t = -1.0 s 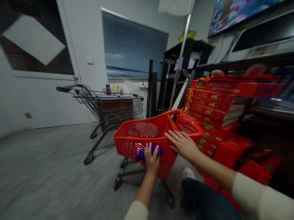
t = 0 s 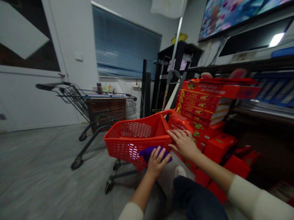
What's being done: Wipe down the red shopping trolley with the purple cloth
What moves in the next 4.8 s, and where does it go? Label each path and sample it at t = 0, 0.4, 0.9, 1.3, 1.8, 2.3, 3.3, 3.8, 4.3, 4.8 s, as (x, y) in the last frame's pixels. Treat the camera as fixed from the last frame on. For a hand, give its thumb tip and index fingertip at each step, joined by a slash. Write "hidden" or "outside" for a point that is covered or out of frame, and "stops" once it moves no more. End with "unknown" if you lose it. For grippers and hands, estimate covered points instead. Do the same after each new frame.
red shopping trolley: (143, 139) (144, 139) (148, 143) (148, 143) (151, 144) (153, 148) (153, 148) (151, 148) stops
purple cloth: (153, 154) (145, 161) (138, 144) (122, 146) (139, 148) (143, 150) (136, 151) (149, 149) (131, 152) (138, 149)
left hand: (163, 159)/(169, 155) (158, 170)/(163, 167) (149, 138)/(149, 132) (139, 135)/(135, 136) (152, 137)/(149, 136) (159, 136)/(152, 137) (149, 138)/(145, 138) (161, 136)/(157, 136) (146, 137)/(142, 138) (149, 136)/(147, 136)
right hand: (169, 142)/(167, 130) (170, 142)/(168, 131) (170, 141)/(167, 133) (170, 139)/(166, 134) (170, 140)/(167, 137) (172, 140)/(168, 137) (171, 140)/(168, 138) (167, 140)/(166, 138) (179, 134)/(175, 133) (175, 137)/(169, 132)

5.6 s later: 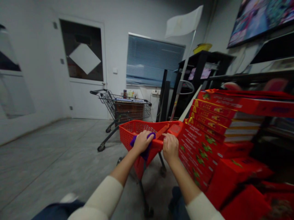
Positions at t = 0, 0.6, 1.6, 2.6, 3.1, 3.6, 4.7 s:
purple cloth: (141, 144) (137, 143) (131, 142) (131, 137) (129, 138) (122, 136) (131, 134)
left hand: (153, 135)/(153, 136) (147, 130)/(147, 134) (141, 129)/(142, 131) (150, 130)/(146, 130) (145, 128)/(142, 129) (139, 125)/(136, 126) (146, 126)/(143, 126)
right hand: (167, 138)/(162, 135) (164, 135)/(162, 129) (158, 133)/(160, 129) (159, 133)/(159, 129) (153, 133)/(153, 128) (151, 133)/(151, 128) (161, 136)/(159, 132)

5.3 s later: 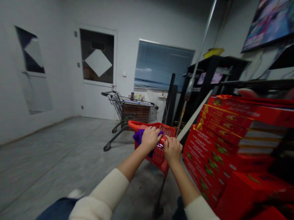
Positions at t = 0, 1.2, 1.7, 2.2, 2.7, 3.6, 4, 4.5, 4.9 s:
purple cloth: (144, 137) (137, 137) (135, 135) (140, 138) (136, 138) (121, 136) (125, 140) (125, 144) (130, 143)
left hand: (162, 134)/(159, 133) (153, 130)/(151, 129) (150, 128)/(148, 128) (157, 133)/(155, 133) (150, 131)/(149, 131) (137, 128)/(135, 126) (135, 140)/(139, 134) (133, 144)/(133, 138) (142, 140)/(145, 136)
right hand: (167, 140)/(166, 136) (163, 141)/(163, 135) (170, 144)/(174, 135) (167, 143)/(173, 133) (152, 140)/(161, 134) (151, 142)/(151, 137) (148, 144)/(148, 136) (144, 146)/(141, 137) (153, 146)/(151, 142)

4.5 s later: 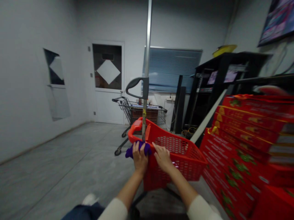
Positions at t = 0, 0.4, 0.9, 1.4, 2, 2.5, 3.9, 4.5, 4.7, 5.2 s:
red shopping trolley: (166, 156) (165, 156) (166, 155) (164, 156) (164, 155) (163, 154) (162, 153) (161, 153) (161, 154) (157, 154)
purple cloth: (137, 150) (141, 148) (141, 144) (137, 142) (140, 146) (146, 148) (144, 150) (148, 154) (146, 153) (149, 156)
left hand: (145, 150)/(144, 144) (153, 146)/(156, 142) (155, 144)/(151, 138) (151, 141)/(148, 136) (155, 143)/(151, 140) (158, 149)/(156, 144) (159, 148)/(157, 145) (161, 149)/(160, 147) (161, 149)/(159, 147) (163, 152)/(161, 150)
right hand: (156, 152)/(152, 143) (165, 152)/(162, 148) (166, 157)/(165, 150) (162, 156)/(161, 150) (163, 157)/(161, 151) (170, 158)/(169, 151) (167, 159)/(166, 153) (166, 159)/(165, 152) (168, 160)/(166, 152) (175, 164)/(172, 158)

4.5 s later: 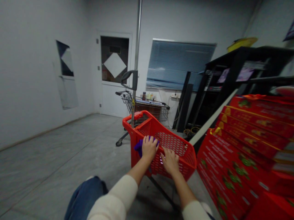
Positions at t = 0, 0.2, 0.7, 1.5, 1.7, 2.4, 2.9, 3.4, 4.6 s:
red shopping trolley: (158, 147) (157, 148) (153, 147) (151, 146) (151, 146) (150, 145) (150, 144) stops
purple cloth: (144, 147) (143, 145) (145, 149) (146, 152) (146, 152) (149, 153) (148, 152) (147, 151) (151, 156)
left hand: (158, 143)/(157, 141) (157, 143)/(156, 141) (159, 146)/(158, 145) (160, 149)/(159, 146) (160, 150)/(159, 146) (164, 154)/(163, 150) (160, 150)/(160, 146) (159, 150)/(159, 146) (164, 160)/(164, 155)
right hand: (162, 153)/(162, 147) (164, 154)/(163, 146) (170, 158)/(168, 153) (165, 157)/(165, 153) (166, 159)/(165, 152) (171, 162)/(169, 160) (171, 160)/(169, 160) (168, 160)/(165, 157) (171, 162)/(169, 159)

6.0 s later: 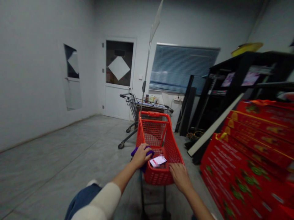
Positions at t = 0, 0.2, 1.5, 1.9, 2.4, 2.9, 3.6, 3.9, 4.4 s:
red shopping trolley: (157, 148) (156, 148) (157, 144) (158, 145) (161, 145) stops
purple cloth: (142, 155) (141, 161) (133, 159) (143, 163) (139, 161) (136, 157) (136, 159) (145, 164) (142, 162)
left hand: (151, 154)/(153, 150) (155, 164)/(156, 160) (147, 154)/(146, 151) (157, 160)/(156, 155) (152, 155)/(151, 153) (148, 151)/(147, 149) (148, 152)/(147, 149) (158, 159)/(157, 155) (154, 156)/(153, 153)
right hand: (171, 165)/(168, 165) (172, 165)/(169, 164) (162, 160)/(160, 162) (164, 161)/(163, 163) (161, 160)/(159, 163) stops

